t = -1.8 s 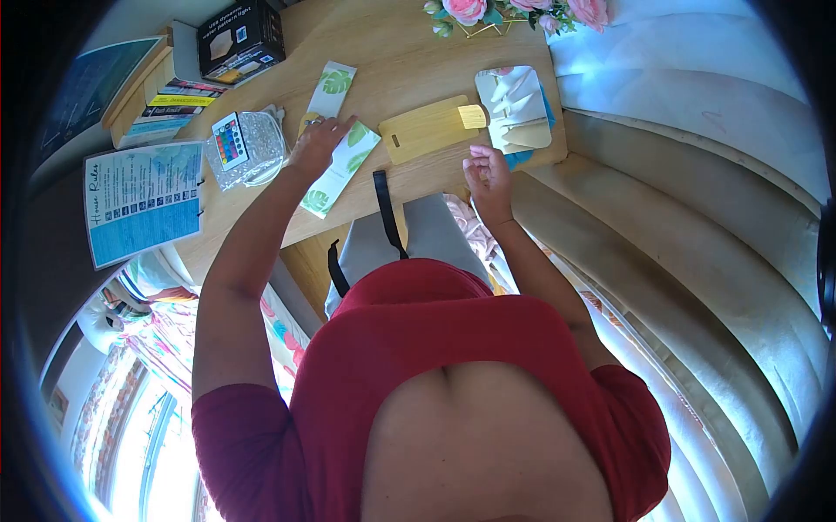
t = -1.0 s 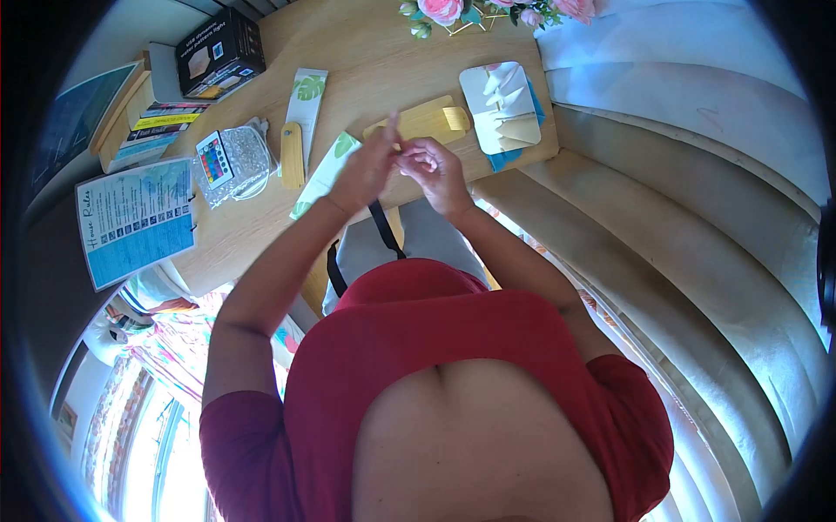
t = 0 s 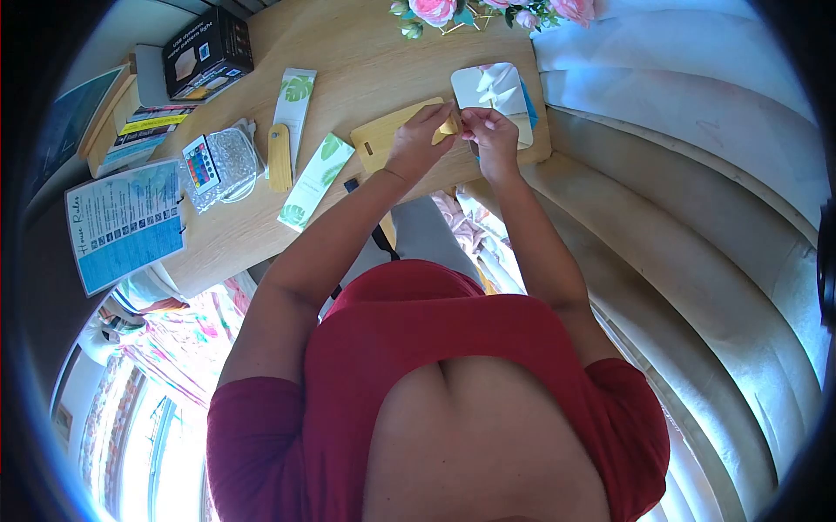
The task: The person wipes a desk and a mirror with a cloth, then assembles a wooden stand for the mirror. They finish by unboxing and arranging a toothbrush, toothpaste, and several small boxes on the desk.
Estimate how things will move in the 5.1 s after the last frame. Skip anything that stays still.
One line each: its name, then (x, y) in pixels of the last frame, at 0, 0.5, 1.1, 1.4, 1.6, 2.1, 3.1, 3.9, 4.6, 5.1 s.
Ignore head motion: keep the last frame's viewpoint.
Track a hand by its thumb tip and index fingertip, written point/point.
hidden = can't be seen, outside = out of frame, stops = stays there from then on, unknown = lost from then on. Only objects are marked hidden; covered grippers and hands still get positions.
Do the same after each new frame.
wooden stand side arm: (278, 158) (278, 158) (278, 158) (278, 158) (278, 158) (278, 138) (357, 147) (355, 138) stops
wooden stand side arm: (449, 124) (448, 126) (432, 129) (439, 127) stops
right hand: (466, 113)/(464, 114) (468, 117)/(469, 114) (450, 137)/(453, 127) (447, 131)/(456, 120) (446, 128)/(461, 110) (467, 147)/(478, 131) (361, 171)/(366, 151) (359, 150)/(364, 144) (361, 153)/(367, 138) (523, 114)/(522, 113)

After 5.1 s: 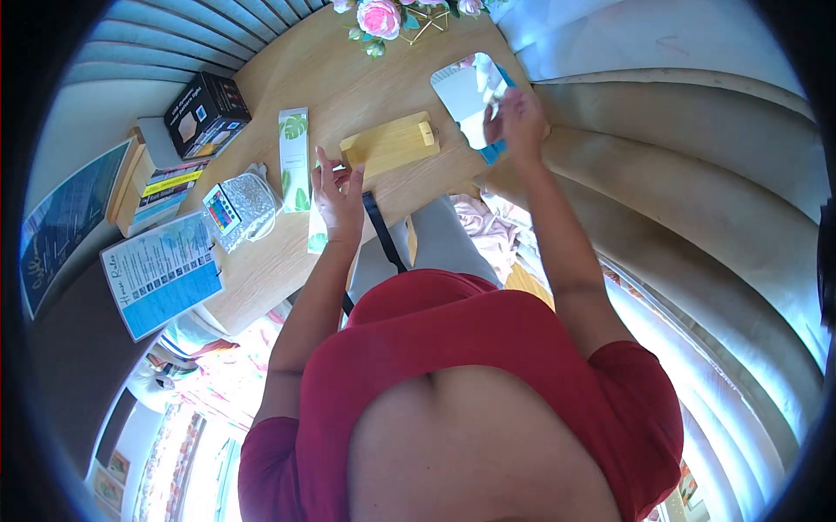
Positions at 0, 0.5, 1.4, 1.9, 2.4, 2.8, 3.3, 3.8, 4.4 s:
rounded rectangular mirror: (473, 99) (475, 101) (407, 217) (372, 278) (267, 358) (253, 420) (250, 434) (254, 447) (272, 427)
blue cloth: (494, 150) (494, 150) (486, 115) (336, 318) (274, 468) (286, 470) (263, 493) (278, 502) (252, 500)
left hand: (360, 170)/(319, 147) (359, 164)/(321, 146) (322, 228)/(410, 166) (304, 305)/(343, 229) (255, 454)/(248, 378) (256, 496)/(233, 440) (256, 510)/(225, 460) (256, 512)/(234, 483) (257, 497)/(233, 447)
right hand: (502, 96)/(502, 96) (493, 74)/(494, 80) (477, 133)/(486, 108) (365, 362)/(325, 342) (302, 469)/(260, 483) (322, 477)/(290, 490) (304, 495)/(270, 509) (310, 513)/(264, 514) (271, 502)/(228, 496)

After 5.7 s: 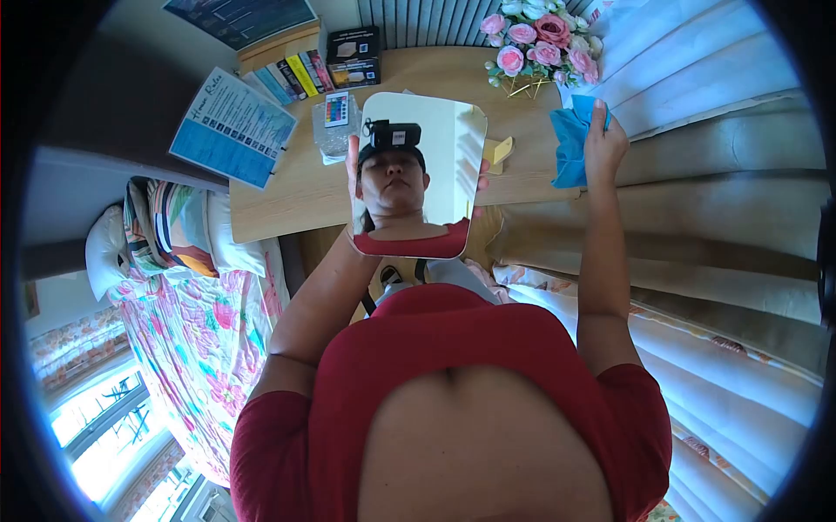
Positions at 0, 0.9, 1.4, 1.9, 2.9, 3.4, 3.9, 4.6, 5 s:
rounded rectangular mirror: (418, 176) (404, 94) (370, 130) (339, 191) (321, 179) (362, 194) (359, 170) (368, 176) (342, 154)
blue cloth: (575, 140) (408, 274) (422, 169) (349, 109) (464, 147) (482, 77) (400, 187) (391, 116) (383, 229)
left hand: (355, 138)/(427, 133) (319, 68)/(425, 40) (285, 115)/(325, 96) (252, 156)/(308, 106) (283, 143)/(355, 114) (277, 178)/(401, 132) (269, 166)/(349, 114) (291, 138)/(350, 99) (257, 147)/(362, 96)
right hand: (597, 100)/(592, 114) (450, 239)/(410, 234) (398, 215)/(383, 205) (292, 173)/(257, 157) (447, 203)/(433, 191) (503, 73)/(480, 42) (390, 244)/(367, 244) (384, 143)/(385, 98) (392, 273)/(361, 276)

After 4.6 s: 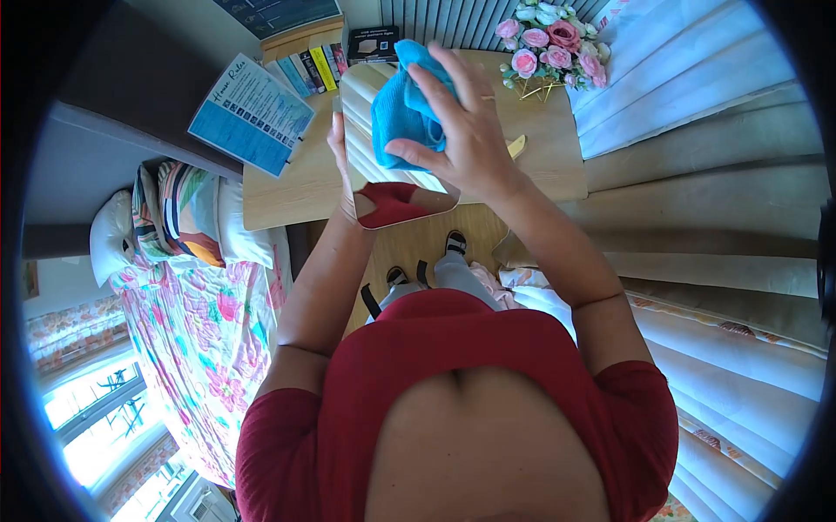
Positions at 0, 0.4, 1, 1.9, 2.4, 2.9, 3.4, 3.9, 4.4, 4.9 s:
rounded rectangular mirror: (396, 150) (373, 127) (366, 129) (335, 126) (382, 142) (478, 177) (521, 183) (511, 130) stops
blue cloth: (409, 111) (396, 221) (381, 245) (413, 160) (468, 210) (546, 142) stops
left hand: (327, 106)/(382, 79) (293, 111)/(394, 76) (288, 119)/(402, 79) (242, 147)/(347, 58) (320, 120)/(399, 98) (492, 139)/(513, 174) (490, 161)/(506, 189) (463, 130)/(457, 114) (464, 133)/(466, 122) (452, 136)/(453, 121)
right hand: (416, 116)/(421, 74) (413, 247)/(384, 246) (402, 273)/(369, 275) (414, 179)/(409, 148) (495, 204)/(487, 177) (505, 114)/(486, 104) (535, 136)/(524, 144) (559, 124)/(551, 121) (545, 120)/(539, 116) (554, 117)/(547, 111)

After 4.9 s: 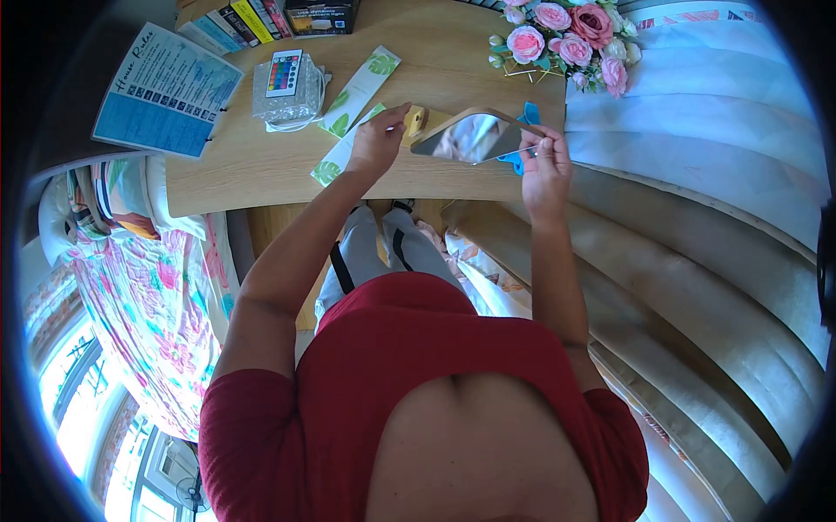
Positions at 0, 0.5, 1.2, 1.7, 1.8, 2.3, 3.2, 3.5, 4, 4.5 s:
rounded rectangular mirror: (477, 136) (498, 105) (490, 130) (508, 116) (527, 95) (503, 116) (478, 130) (462, 130) (456, 126) (466, 119)
wooden stand side arm: (415, 121) hidden hidden hidden (450, 127) (422, 120) (419, 121) (417, 118) (416, 115) (420, 109)
left hand: (404, 127)/(410, 107) (438, 133)/(438, 93) (481, 93)/(515, 75) (541, 77)/(570, 59) (496, 45)/(505, 30) (415, 117)/(416, 109) (411, 117)/(414, 109) (408, 114)/(413, 107) (407, 115)/(411, 107) (415, 111)/(418, 104)
right hand: (546, 138)/(539, 128) (567, 138)/(560, 124) (532, 164)/(545, 140) (569, 111)/(560, 104) (586, 108)/(579, 100) (558, 136)/(553, 128) (511, 142)/(512, 133) (498, 136)/(497, 129) (500, 134)/(498, 127) (507, 131)/(504, 126)

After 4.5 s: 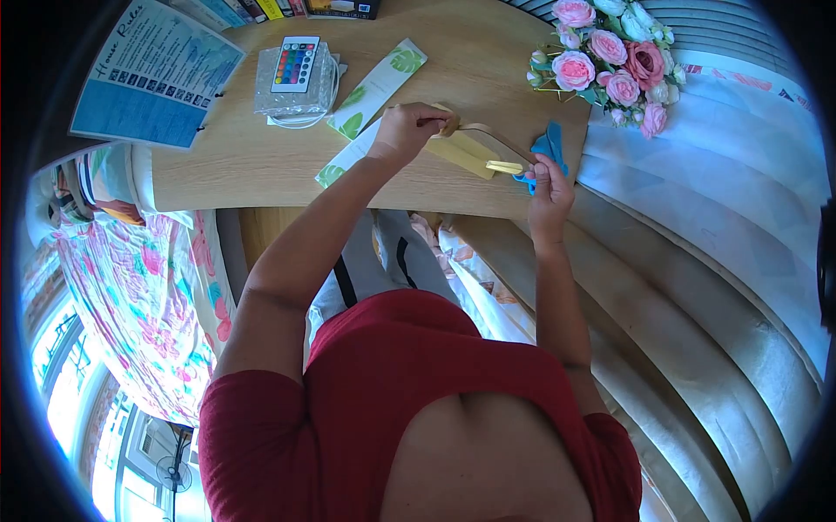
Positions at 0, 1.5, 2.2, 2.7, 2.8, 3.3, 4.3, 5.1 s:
left hand: (441, 125)/(446, 116) (449, 145)/(444, 127) (443, 143)/(443, 124) stops

